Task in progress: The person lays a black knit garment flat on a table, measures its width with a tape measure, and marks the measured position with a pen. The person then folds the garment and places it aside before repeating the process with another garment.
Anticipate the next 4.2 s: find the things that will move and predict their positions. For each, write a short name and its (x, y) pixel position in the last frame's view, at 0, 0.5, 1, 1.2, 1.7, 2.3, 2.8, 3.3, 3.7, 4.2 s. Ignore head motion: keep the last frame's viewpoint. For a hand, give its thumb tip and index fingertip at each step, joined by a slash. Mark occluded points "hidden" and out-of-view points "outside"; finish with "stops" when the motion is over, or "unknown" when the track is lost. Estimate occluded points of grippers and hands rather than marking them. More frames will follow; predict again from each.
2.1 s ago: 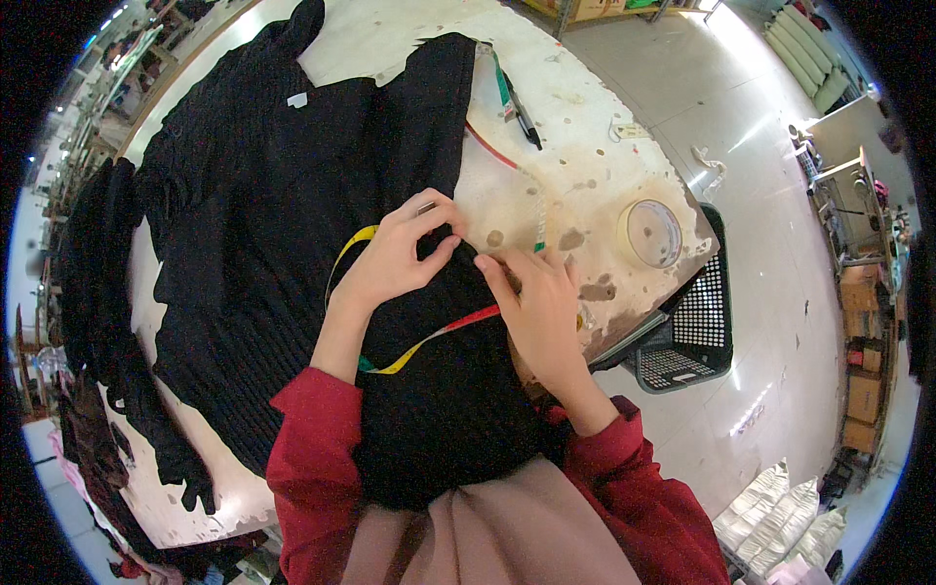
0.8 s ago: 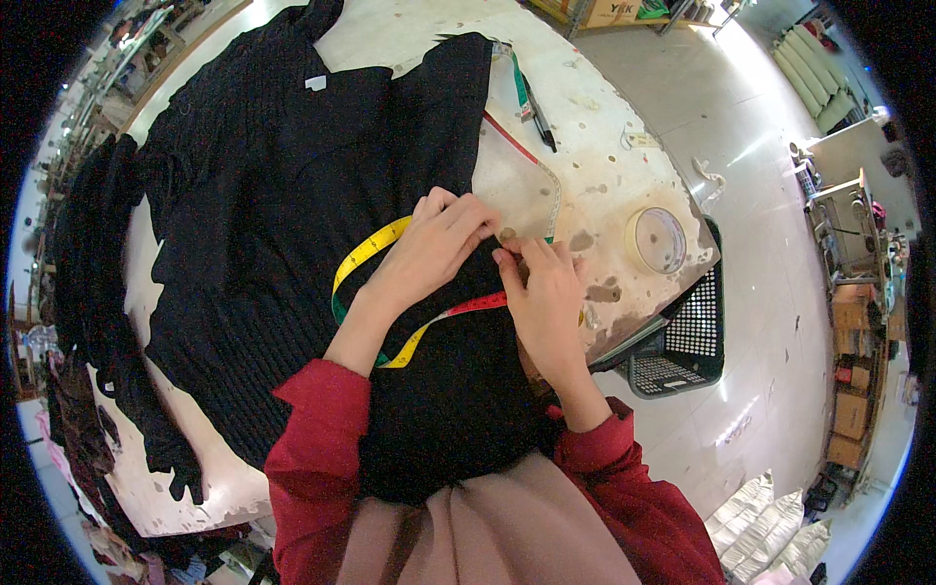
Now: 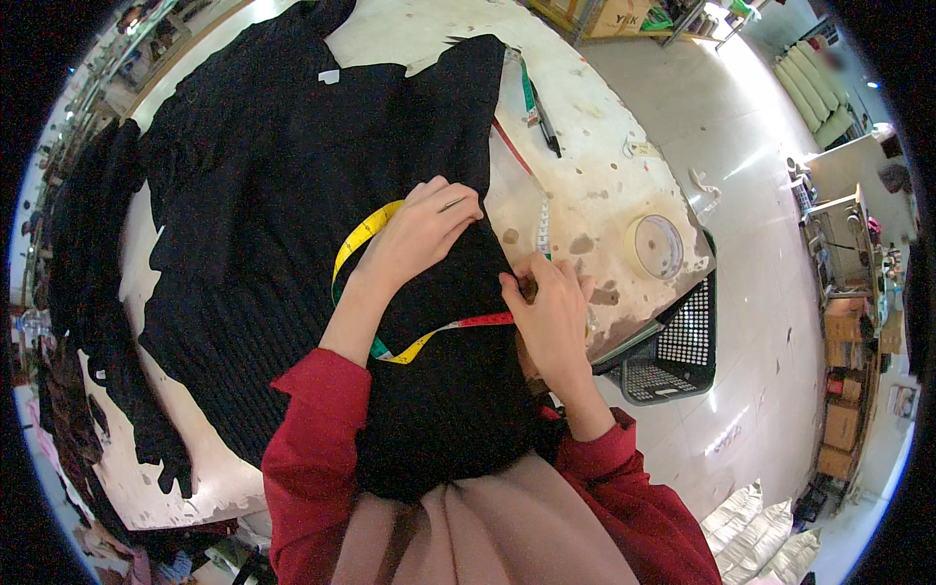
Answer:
black ribbed knit top: (348, 241) (339, 231) (338, 236) (337, 237) (326, 250) (274, 332) (285, 329) (314, 313) (335, 305) (345, 286)
multicolored tape measure: (436, 331) (430, 308) (432, 314) (436, 314) (441, 321) (389, 442) (533, 297) (586, 240) (597, 219) (488, 315)
left hand: (466, 223)/(475, 212) (468, 222)/(472, 210) (474, 216)/(477, 207) (477, 218)/(484, 205) (491, 208)/(493, 187) (189, 327)/(212, 314) (228, 418)/(206, 408) (224, 430)/(241, 418) (237, 425)/(237, 425) (230, 446)/(227, 428)
right hand: (506, 278)/(520, 276) (484, 219)/(486, 223) (496, 216)/(495, 217) (494, 222)/(496, 220) (521, 266)/(536, 262) (394, 216)/(383, 160) (481, 270)/(476, 269) (550, 225)/(554, 218) (550, 229)/(560, 221) (362, 233)/(358, 219)

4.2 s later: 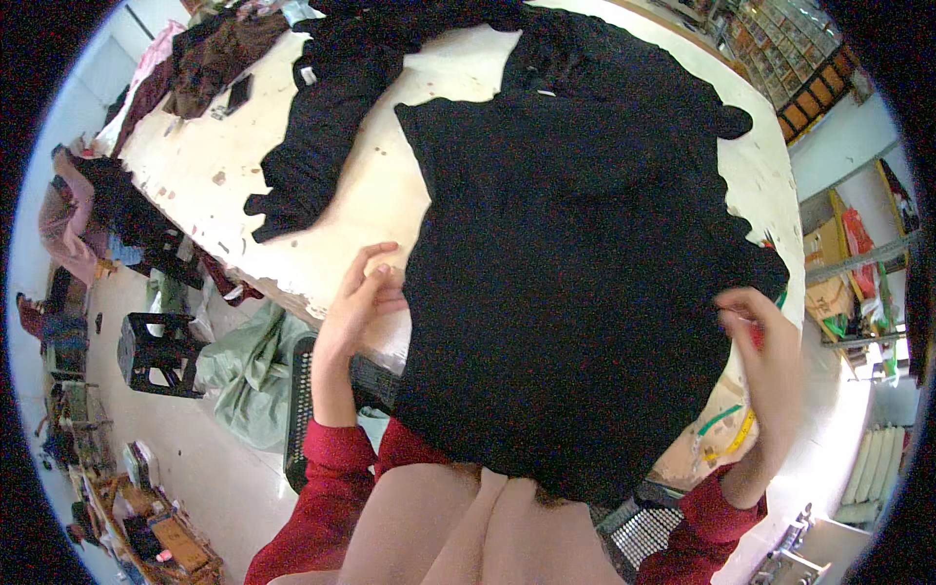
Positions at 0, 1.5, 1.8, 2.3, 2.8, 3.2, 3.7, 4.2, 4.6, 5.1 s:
multicolored tape measure: (731, 412) (645, 371) (591, 360) (629, 380) (627, 380) (618, 380) (620, 383) (619, 382) (616, 384) (598, 380)
left hand: (385, 263)/(394, 249) (416, 278)/(411, 264) (399, 273)/(400, 266) (379, 269)/(383, 259) (378, 266)/(382, 257) (373, 263)/(374, 252) (364, 264)/(367, 251) (368, 260)/(367, 246) (368, 263)/(366, 248) (393, 273)/(394, 267)
right hand: (727, 312)/(724, 300) (451, 293)/(456, 292) (635, 386)/(631, 379) (706, 414)/(704, 408) (689, 417)/(695, 407) (686, 411)/(692, 408) (692, 416)/(707, 406) (692, 416)/(705, 405) (689, 416)/(702, 401) (701, 418)/(693, 422)

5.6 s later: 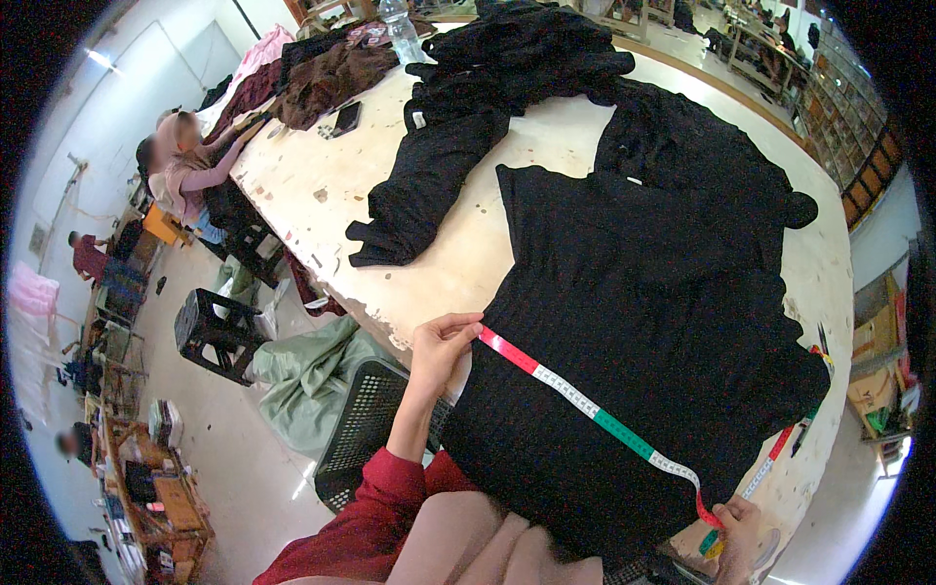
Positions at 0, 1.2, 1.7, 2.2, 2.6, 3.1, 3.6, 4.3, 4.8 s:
black ribbed knit top: (622, 344) (622, 344) (622, 344) (622, 344) (622, 344) (622, 344) (622, 344) (629, 372) (642, 343)
multicolored tape measure: (636, 442) (637, 438) (663, 464) (668, 459) (664, 467) (666, 468) (710, 433) (816, 402) (816, 402)
left hand: (481, 325)/(482, 316) (470, 326)/(448, 311) (459, 316)/(446, 314) (455, 311)/(445, 314) (448, 305)/(434, 300) (451, 307)/(435, 299) (457, 329)/(459, 313) (583, 358)/(599, 312) (549, 465)/(582, 443)
right hand: (715, 511)/(724, 514) (717, 507)/(725, 514) (716, 514)/(717, 504) (698, 506)/(709, 497) (699, 505)/(714, 496) (707, 506)/(720, 493) (788, 471)/(782, 468) (713, 410)/(746, 375) (614, 484)/(621, 462)

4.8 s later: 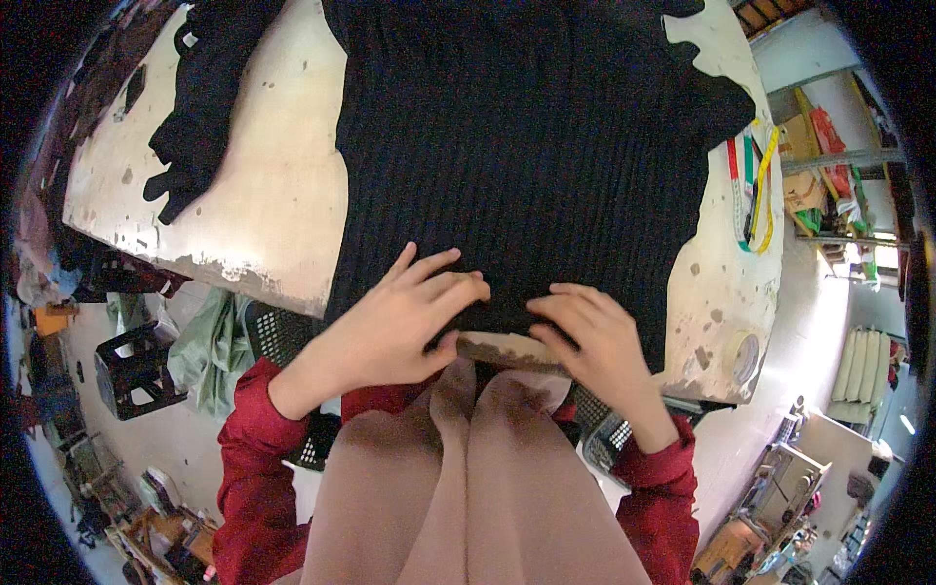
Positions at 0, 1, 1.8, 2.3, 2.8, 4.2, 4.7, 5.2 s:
black ribbed knit top: (515, 154) (515, 170) (518, 151) (518, 151) (518, 151) (518, 151) (518, 151) (509, 194)
roll of masking tape: (741, 357) (741, 357) (741, 354) (655, 220) (590, 173) (628, 241) (738, 290) (738, 296)
small strip of masking tape: hidden hidden hidden hidden hidden (795, 162) (750, 177) (689, 200)
left hand: (450, 334)/(478, 293) (334, 343)/(342, 298) (287, 299)/(287, 281) (605, 269)/(624, 225) (581, 221)/(605, 182) (596, 318)/(633, 303) (421, 191)/(429, 112) (424, 159)/(420, 104)
right hand: (541, 328)/(537, 299) (606, 399)/(633, 365) (723, 357)/(743, 349) (687, 205)/(656, 182) (580, 171)/(570, 165) (763, 194)/(778, 164) (722, 293)/(770, 284) (608, 229)/(669, 184)

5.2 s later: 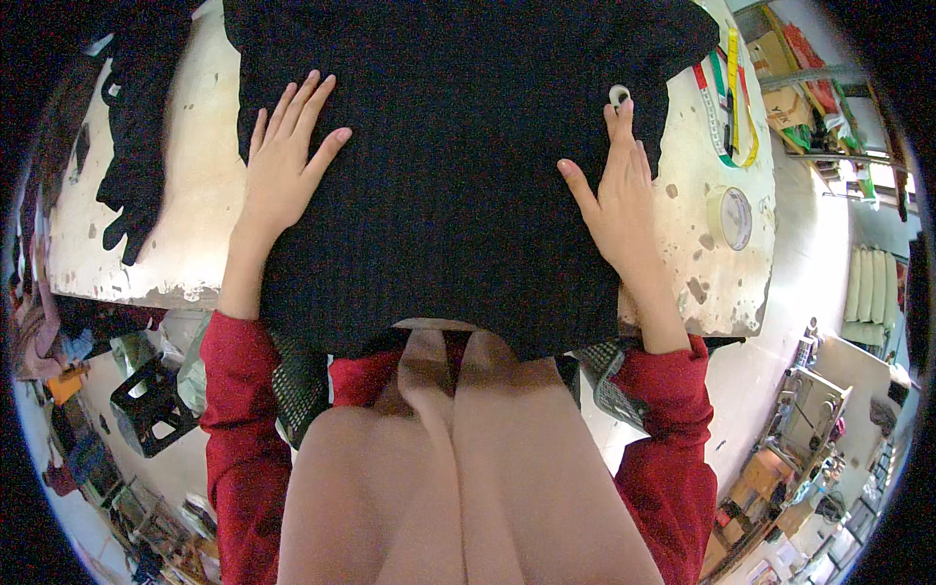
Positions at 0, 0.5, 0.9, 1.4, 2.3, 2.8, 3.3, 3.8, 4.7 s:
black ribbed knit top: (450, 146) (453, 190) (462, 176) (397, 139) stops
small strip of masking tape: (619, 97) (597, 217) (613, 9) (529, 43) (507, 108) stops
black pen: (730, 137) (730, 137) (730, 137) (730, 137) (748, 121) (757, 112) (786, 106) (555, 49) (578, 86)
left hand: (346, 132)/(331, 78) (346, 271)/(317, 204) (404, 77)/(390, 36) (498, 73)/(509, 10) (426, 87)/(448, 47) (486, 116)/(484, 70) (517, 171)/(514, 118) (513, 194)/(516, 147) (521, 196)/(515, 158)
right hand: (562, 161)/(623, 100) (567, 291)/(613, 212) (540, 63)/(576, 14) (525, 63)/(527, 43) (684, 73)/(679, 71) (734, 105)/(745, 111) (785, 91)/(797, 74) (540, 44)/(509, 46) (496, 108)/(520, 121)

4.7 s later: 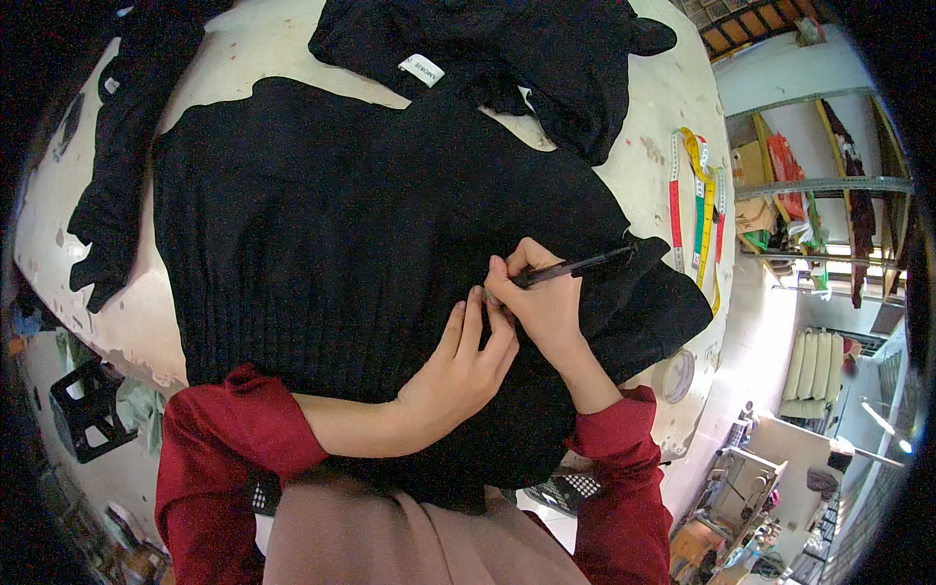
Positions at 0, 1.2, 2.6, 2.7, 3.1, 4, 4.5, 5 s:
black pen: (573, 266) (567, 264) (596, 256) (586, 252) (581, 256) (588, 255) (586, 254) (597, 255)
right hand: (488, 262)/(507, 280) (496, 256)/(514, 275) (514, 248)/(531, 269) (516, 244)/(532, 267) (512, 245)/(528, 268) (527, 241)/(540, 269) (529, 241)/(543, 267) (535, 238)/(550, 267)

